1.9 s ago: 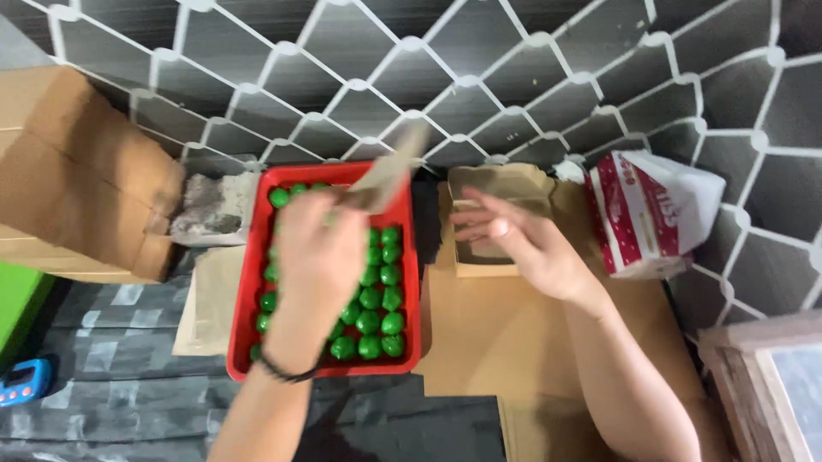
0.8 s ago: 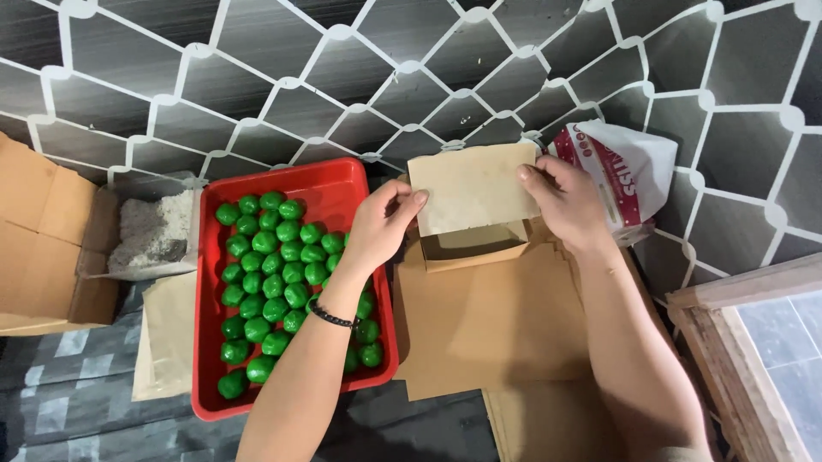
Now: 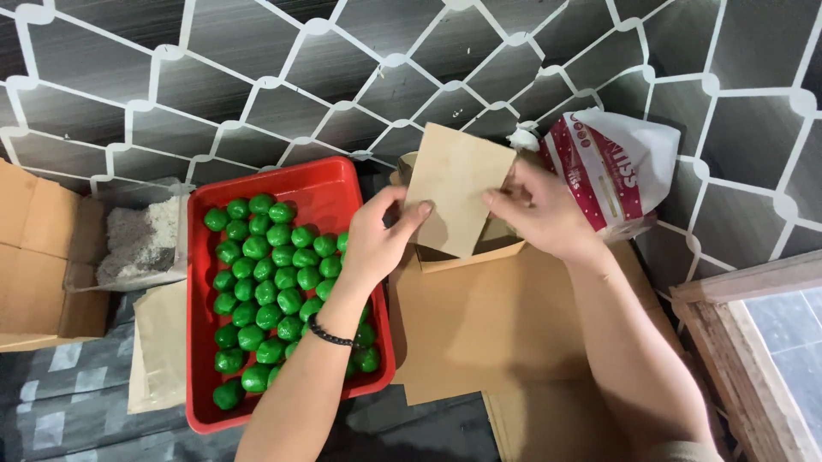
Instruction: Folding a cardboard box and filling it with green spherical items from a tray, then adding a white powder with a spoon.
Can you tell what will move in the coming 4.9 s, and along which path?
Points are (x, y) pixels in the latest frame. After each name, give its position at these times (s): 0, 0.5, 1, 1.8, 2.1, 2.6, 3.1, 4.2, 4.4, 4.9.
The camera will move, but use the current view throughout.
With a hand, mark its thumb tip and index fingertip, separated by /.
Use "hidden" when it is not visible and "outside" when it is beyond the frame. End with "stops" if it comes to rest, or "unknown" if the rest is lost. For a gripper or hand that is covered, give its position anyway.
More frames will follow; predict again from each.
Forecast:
brown paper liner sheet: (456, 189) (457, 177) (468, 202) (463, 210) (459, 211) (468, 217) (469, 223) stops
small cardboard box with lid: (485, 234) (485, 234) (485, 234) (485, 234) (485, 234) (485, 234) (485, 234) (445, 220) (440, 220) (451, 218)
left hand: (428, 206)/(418, 199) (431, 204)/(420, 187) (413, 206)/(405, 188) (414, 201)/(403, 179) (405, 197)/(406, 184) (417, 209)/(422, 195) (418, 210)/(422, 200) stops
right hand: (478, 189)/(490, 191) (503, 180)/(511, 164) (504, 178)/(508, 138) (501, 179)/(495, 150) (500, 186)/(503, 171) (504, 185)/(508, 184) (496, 199)/(501, 194) (475, 272)/(471, 237) (480, 265)/(473, 238) (486, 261)/(479, 239)

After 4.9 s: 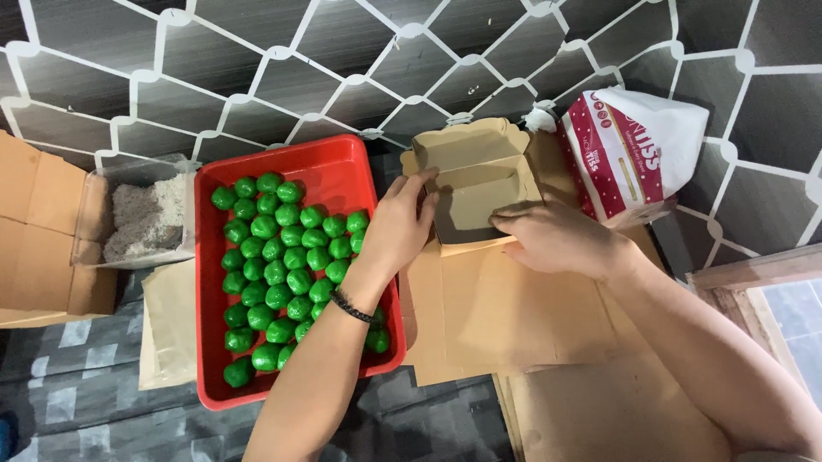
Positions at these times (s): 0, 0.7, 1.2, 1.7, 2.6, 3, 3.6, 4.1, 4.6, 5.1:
brown paper liner sheet: (479, 207) (480, 203) (482, 203) (482, 202) (484, 204) (482, 202) (468, 202) (458, 210) (465, 208) (449, 221)
left hand: (433, 196)/(437, 173) (457, 251)/(458, 235) (458, 254)/(454, 239) (463, 256)/(457, 238) (464, 253)/(467, 231) (462, 248)/(459, 237) (414, 212)/(425, 170) (417, 183)/(407, 166) (425, 180)/(417, 168) (335, 223)/(335, 220)
right hand: (500, 243)/(493, 221) (515, 242)/(506, 216) (521, 236)/(519, 239) (521, 233)/(513, 220) (505, 244)/(504, 240) (503, 249)/(497, 238) (492, 268)/(494, 263) (473, 259)/(460, 252) (475, 259)/(466, 243) (461, 223)/(451, 208)

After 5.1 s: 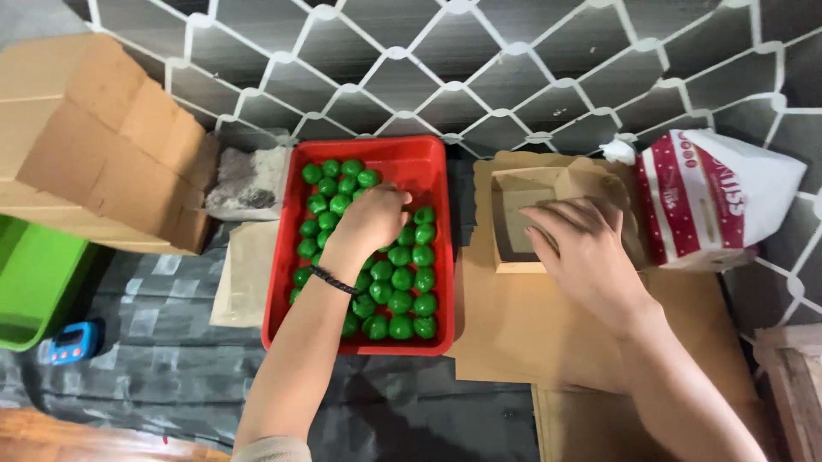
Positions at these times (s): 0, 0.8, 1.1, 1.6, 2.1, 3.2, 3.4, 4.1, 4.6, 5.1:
glossy green ball: hidden hidden (478, 178) (508, 196) (547, 183) hidden hidden hidden hidden hidden
left hand: (405, 213)/(405, 210) (406, 218)/(396, 204) (487, 185)/(470, 168) (496, 191)/(494, 184) (501, 211)/(508, 194) (499, 223)/(505, 202) (500, 222)/(505, 201) (501, 224)/(505, 205) (446, 183)/(451, 169) (428, 219)/(421, 205)
right hand: (532, 231)/(524, 214) (549, 206)/(537, 200) (515, 205)/(510, 181) (514, 205)/(511, 177) (548, 197)/(548, 171) (545, 197)/(549, 200) (547, 196)/(550, 196) (547, 195)/(546, 193) (535, 189)/(535, 186) (507, 200)/(502, 196)

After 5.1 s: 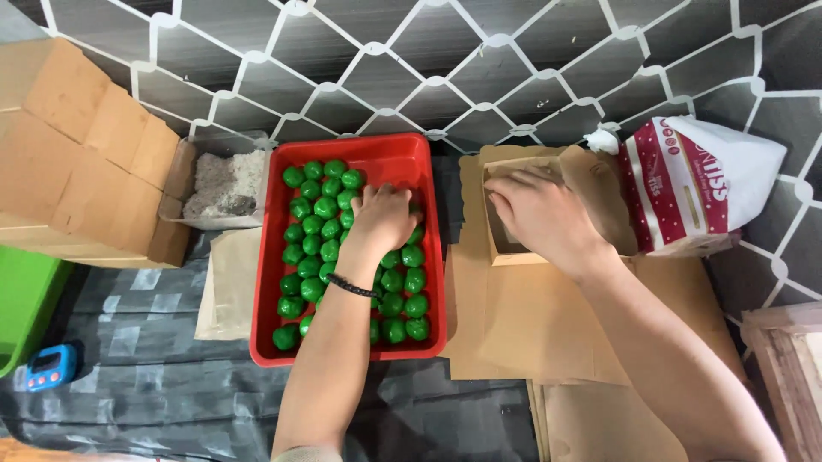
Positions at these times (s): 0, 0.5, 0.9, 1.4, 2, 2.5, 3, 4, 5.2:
glossy green ball: (416, 214) (417, 213) (412, 202) (406, 189) (493, 189) (553, 189) (530, 207) (533, 205) (538, 205)
left hand: (416, 217)/(408, 203) (421, 220)/(410, 202) (421, 216)/(415, 193) (417, 192)/(410, 180) (486, 197)/(476, 165) (501, 224)/(507, 205) (499, 231)/(492, 198) (500, 232)/(495, 189) (388, 217)/(396, 214)
right hand: (496, 194)/(490, 191) (502, 197)/(498, 197) (492, 192)/(485, 189) (484, 191)/(476, 184) (497, 201)/(488, 171) (553, 200)/(550, 181) (539, 212)/(538, 198) (549, 202)/(535, 193) (424, 238)/(420, 230)

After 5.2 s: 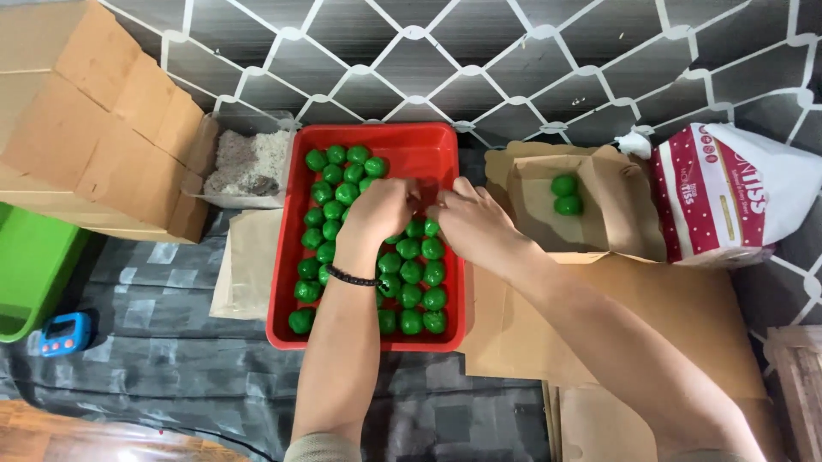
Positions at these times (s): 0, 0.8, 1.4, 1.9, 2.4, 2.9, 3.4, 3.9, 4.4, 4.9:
glossy green ball: (432, 227) (428, 215) (573, 187) (557, 225) (558, 226) (560, 226) (562, 224) stops
left hand: (411, 208)/(418, 206) (416, 181)/(409, 181) (507, 216)/(516, 198) (514, 227)/(520, 214) (518, 231)/(520, 217) (517, 230)/(519, 215) (523, 222)/(526, 200) (411, 136)/(408, 128) stops
right hand: (444, 231)/(441, 223) (439, 223)/(436, 205) (568, 198)/(574, 177) (564, 231)/(560, 213) (571, 218)/(562, 208) (569, 223)/(559, 208) (564, 217)/(561, 199) (441, 249)/(438, 240) (443, 248)/(428, 245) (438, 251)/(428, 241)

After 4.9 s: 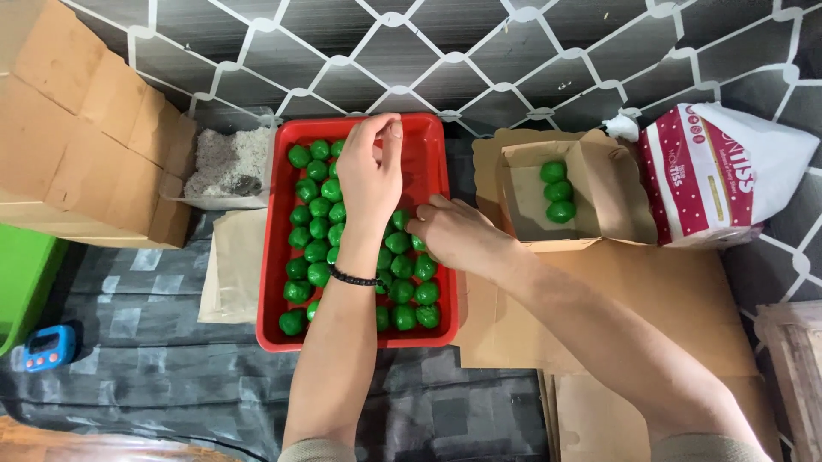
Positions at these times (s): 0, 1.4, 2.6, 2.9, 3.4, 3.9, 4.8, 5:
brown paper liner sheet: (534, 198) (534, 198) (534, 198) (547, 212) (551, 222) (552, 226) (574, 234) (574, 234)
glossy green ball: (554, 172) (554, 172) (554, 172) (540, 175) (517, 200) (517, 204) stops
glossy green ball: (557, 191) (557, 191) (557, 191) (558, 190) (544, 203) (542, 205) stops
glossy green ball: (419, 241) (556, 223) (561, 228) (582, 230) (585, 220) (592, 207) (588, 215) (588, 215)
left hand: (397, 127)/(398, 118) (510, 217)/(512, 208) (493, 213)/(513, 210) (523, 242)/(514, 242) (494, 183)/(495, 157) (508, 204)/(504, 164) (383, 181)/(377, 197) (375, 173)/(380, 156)
right hand: (431, 244)/(420, 234) (568, 239)/(558, 222) (565, 234)/(562, 230) (573, 217)/(569, 214) (585, 218)/(589, 224) (596, 227)/(587, 235) (440, 236)/(434, 226) (434, 233)/(429, 222)

